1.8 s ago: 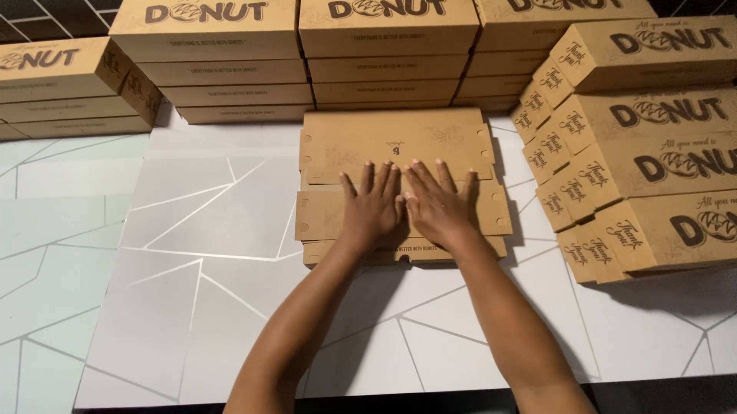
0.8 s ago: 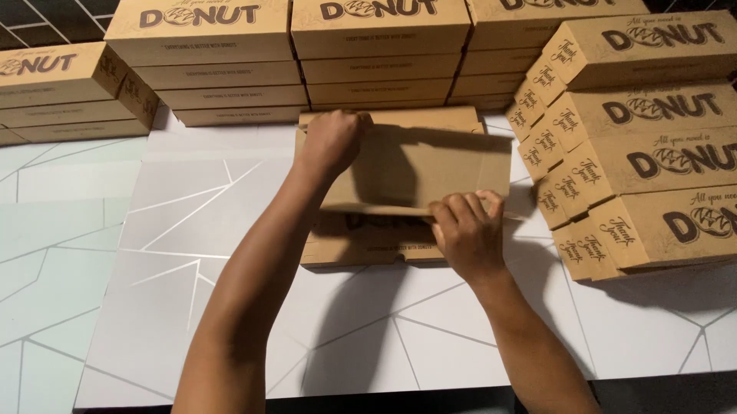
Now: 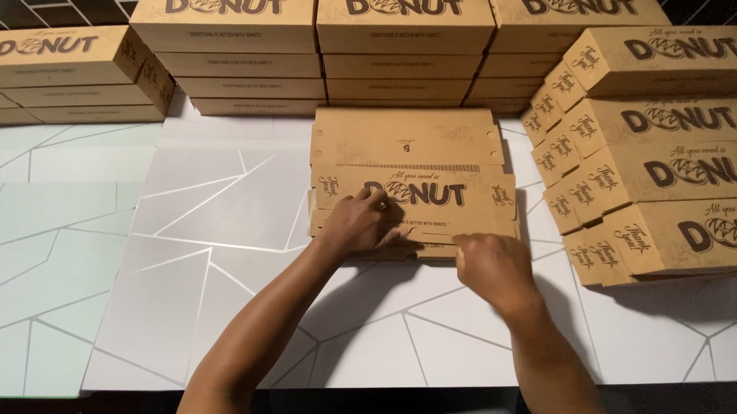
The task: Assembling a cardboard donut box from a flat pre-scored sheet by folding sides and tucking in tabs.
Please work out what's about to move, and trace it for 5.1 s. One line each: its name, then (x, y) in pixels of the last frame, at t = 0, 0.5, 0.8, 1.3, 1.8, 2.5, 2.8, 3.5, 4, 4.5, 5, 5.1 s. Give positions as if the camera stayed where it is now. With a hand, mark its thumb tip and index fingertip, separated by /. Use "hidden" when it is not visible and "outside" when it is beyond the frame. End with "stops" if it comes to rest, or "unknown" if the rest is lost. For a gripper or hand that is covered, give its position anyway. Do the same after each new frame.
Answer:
brown cardboard donut box sheet: (415, 205) (412, 206) (412, 206) (412, 205) (412, 206) (414, 203) (414, 201) (413, 175) (408, 181) stops
left hand: (399, 230)/(383, 215) (373, 195)/(376, 169) (385, 196)/(381, 170) (371, 195)/(363, 167) (383, 239)/(365, 176) (382, 239)/(372, 177) (384, 233)/(371, 177) (374, 246)/(384, 217) (397, 262)/(405, 234) stops
right hand: (464, 245)/(465, 260) (431, 196)/(436, 174) (422, 197)/(424, 173) (452, 194)/(458, 170) (469, 207)/(471, 182) (492, 249)/(507, 181) (500, 246)/(508, 187) (521, 240)/(514, 235) (491, 244)/(509, 205) (459, 266)/(478, 235) (460, 269)/(473, 246) (461, 259)/(472, 237)

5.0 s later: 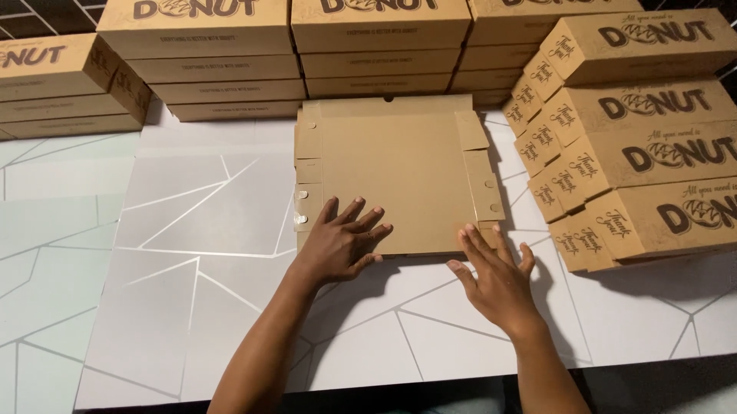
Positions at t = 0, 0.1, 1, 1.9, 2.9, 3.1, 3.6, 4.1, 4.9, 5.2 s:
brown cardboard donut box sheet: (394, 177) (392, 176) (389, 175) (391, 178) (395, 188) (394, 186) (395, 187) (396, 204) stops
left hand: (386, 256)/(390, 227) (386, 255)/(390, 225) (386, 253)/(392, 224) (386, 257)/(392, 228) (393, 272)/(400, 246) (393, 271)/(398, 246) (393, 271)/(398, 247) (364, 245)/(362, 218) (368, 255)/(355, 211) (367, 255)/(355, 212)
right hand: (450, 261)/(462, 236) (451, 251)/(460, 228) (454, 219)/(458, 202) (466, 211)/(453, 195) (475, 191)/(501, 155) (459, 189)/(460, 177) (459, 189)/(455, 176) (458, 210)/(456, 196) (460, 178)/(451, 162) (455, 164)/(451, 146)

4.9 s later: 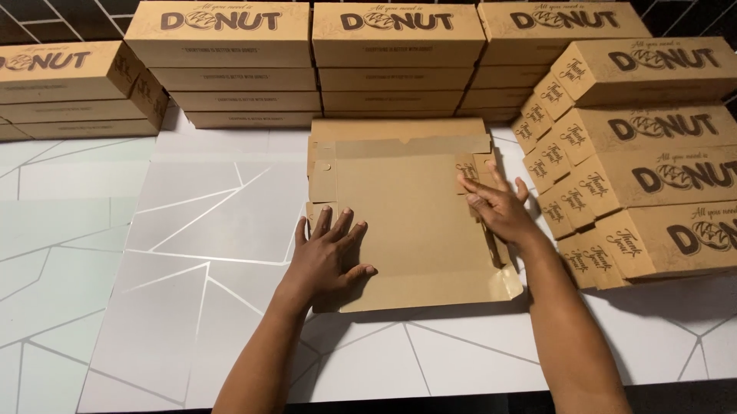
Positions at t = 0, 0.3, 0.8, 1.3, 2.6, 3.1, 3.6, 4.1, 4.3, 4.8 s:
left hand: (376, 266)/(364, 223) (375, 266)/(364, 223) (373, 267)/(365, 224) (374, 268)/(366, 224) (340, 163)/(318, 151) (326, 149)/(330, 130) (349, 155)/(354, 151) (356, 178)/(361, 165) (355, 172)/(351, 154) (342, 207)/(357, 189)
right hand: (469, 194)/(460, 178) (463, 180)/(460, 163) (466, 183)/(461, 174) (459, 169)/(463, 143) (463, 217)/(462, 190) (462, 217)/(461, 191) (460, 219)/(460, 192) (461, 218)/(461, 192) stops

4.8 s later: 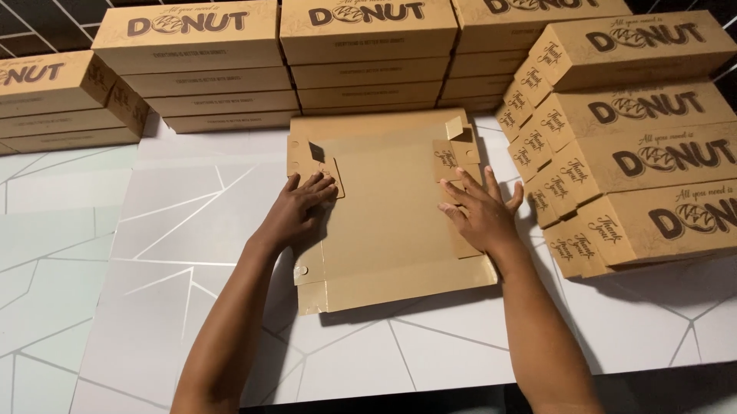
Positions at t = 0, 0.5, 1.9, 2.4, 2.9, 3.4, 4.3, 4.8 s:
brown cardboard donut box sheet: (388, 215) (388, 216) (370, 219) (383, 209) (382, 214) (378, 218) (383, 216) (385, 199)
left hand: (323, 205)/(338, 186) (291, 242)/(322, 214) (295, 215)/(276, 206) (307, 198)/(333, 191) (326, 231)/(334, 220) (306, 200)/(319, 201) (342, 247)/(338, 217) (325, 233)/(321, 204)
right hand: (442, 206)/(443, 184) (444, 206)/(444, 185) (429, 215)/(432, 195) (440, 209)/(443, 187) (439, 208)/(441, 188) (438, 209)/(442, 189) (439, 209)/(442, 188) (438, 195)/(444, 179)

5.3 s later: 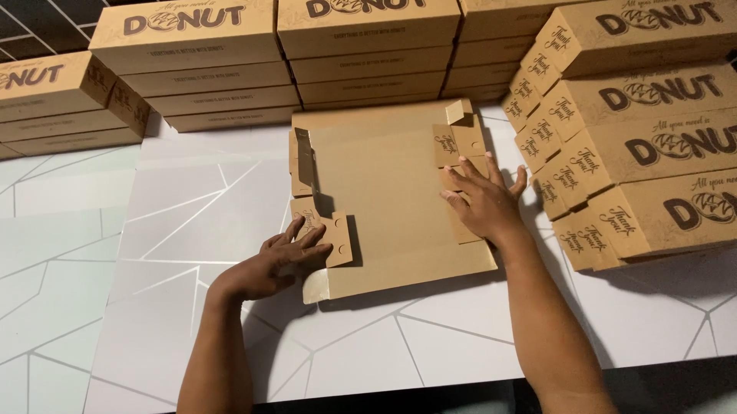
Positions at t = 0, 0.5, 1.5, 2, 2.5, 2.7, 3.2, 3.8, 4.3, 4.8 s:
brown cardboard donut box sheet: (390, 199) (390, 198) (396, 196) (403, 196) (401, 190) (401, 191) (400, 177) (396, 169) stops
left hand: (292, 281)/(326, 249) (350, 272)/(340, 229) (318, 262)/(326, 246) (311, 267)/(330, 259) (320, 266)/(339, 264) (347, 277)/(331, 248) (337, 233)/(311, 229) (335, 231)/(288, 202) (308, 220)/(303, 204) (309, 223)/(309, 206)
right hand: (445, 192)/(447, 172) (450, 185)/(449, 171) (476, 232)/(465, 227) (507, 256)/(492, 226) (507, 242)/(500, 213) (499, 230)/(494, 195) (488, 228)/(476, 207) (381, 240)/(379, 229) (347, 239)/(344, 229) (341, 233)/(334, 219)

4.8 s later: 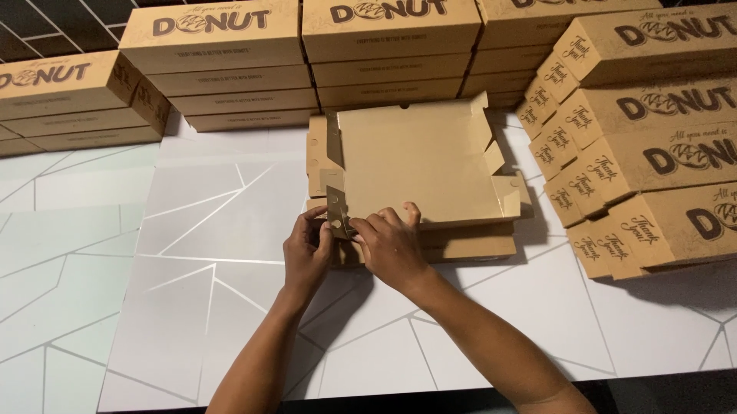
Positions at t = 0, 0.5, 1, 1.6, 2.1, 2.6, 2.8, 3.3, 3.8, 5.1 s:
left hand: (326, 226)/(327, 209) (338, 220)/(336, 205) (343, 224)/(331, 205) (340, 226)/(331, 209) (341, 224)/(331, 208) (339, 224)/(330, 207) (339, 225)/(329, 207) (339, 226)/(328, 206) (342, 222)/(328, 210) (343, 223)/(329, 211)
right hand: (357, 237)/(351, 223) (361, 235)/(351, 219) (350, 240)/(352, 223) (353, 224)/(350, 228) (356, 218)/(351, 215) (353, 215)/(350, 212) (346, 218)/(352, 218) stops

